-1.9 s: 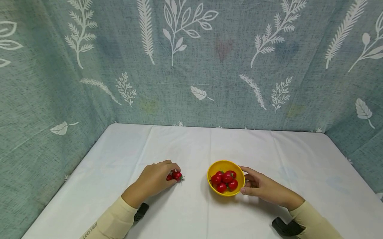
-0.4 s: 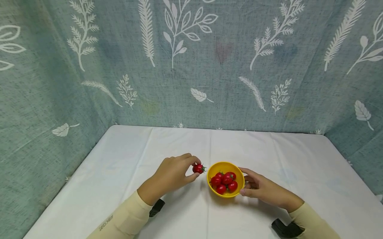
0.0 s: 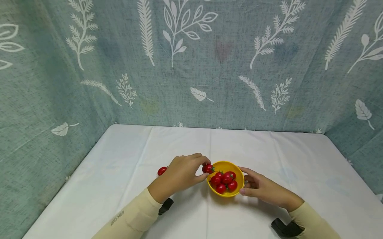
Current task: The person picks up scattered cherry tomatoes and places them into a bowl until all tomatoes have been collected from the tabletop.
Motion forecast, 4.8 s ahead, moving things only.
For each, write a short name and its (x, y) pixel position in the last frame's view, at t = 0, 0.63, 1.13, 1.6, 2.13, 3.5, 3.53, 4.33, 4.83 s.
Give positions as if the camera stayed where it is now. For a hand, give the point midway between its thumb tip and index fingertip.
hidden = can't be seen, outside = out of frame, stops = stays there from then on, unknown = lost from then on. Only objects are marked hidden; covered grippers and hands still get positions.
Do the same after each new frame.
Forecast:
red cherry tomato: (208, 169) (217, 171) (217, 171) (218, 172) (217, 172) stops
left hand: (201, 171) (210, 173) (212, 173) (212, 173) (211, 172) (186, 166) (185, 165) (159, 172) (158, 172)

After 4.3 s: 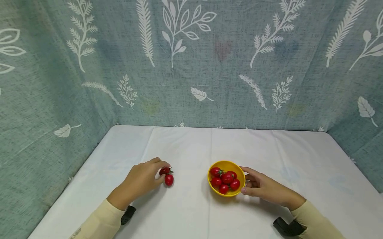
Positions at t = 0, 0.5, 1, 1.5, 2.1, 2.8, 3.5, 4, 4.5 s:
red cherry tomato: (165, 171) (165, 171) (163, 172) (164, 171) (163, 170) (167, 166) (188, 166) (199, 167) (207, 168)
left hand: (160, 172) (159, 173) (158, 173) (158, 172) (158, 172) (161, 167) (181, 167) (193, 168) (202, 169)

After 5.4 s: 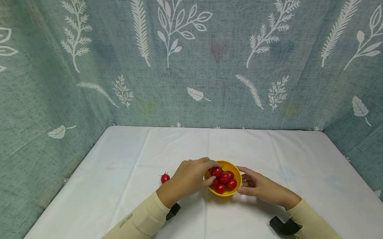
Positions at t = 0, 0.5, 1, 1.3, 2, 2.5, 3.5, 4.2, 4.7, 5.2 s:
red cherry tomato: (165, 179) (165, 179) (165, 179) (165, 179) (165, 179) (165, 179) (165, 179) (166, 178) (169, 175) (179, 174)
left hand: (210, 172) (213, 172) (216, 169) (217, 169) (215, 169) (197, 168) (164, 177) (160, 180) (164, 178) (173, 177)

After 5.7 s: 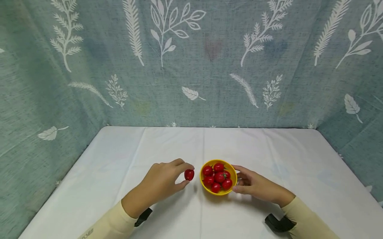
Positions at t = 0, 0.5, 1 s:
red cherry tomato: (189, 175) (203, 175) (212, 173)
left hand: (183, 176) (198, 176) (207, 175)

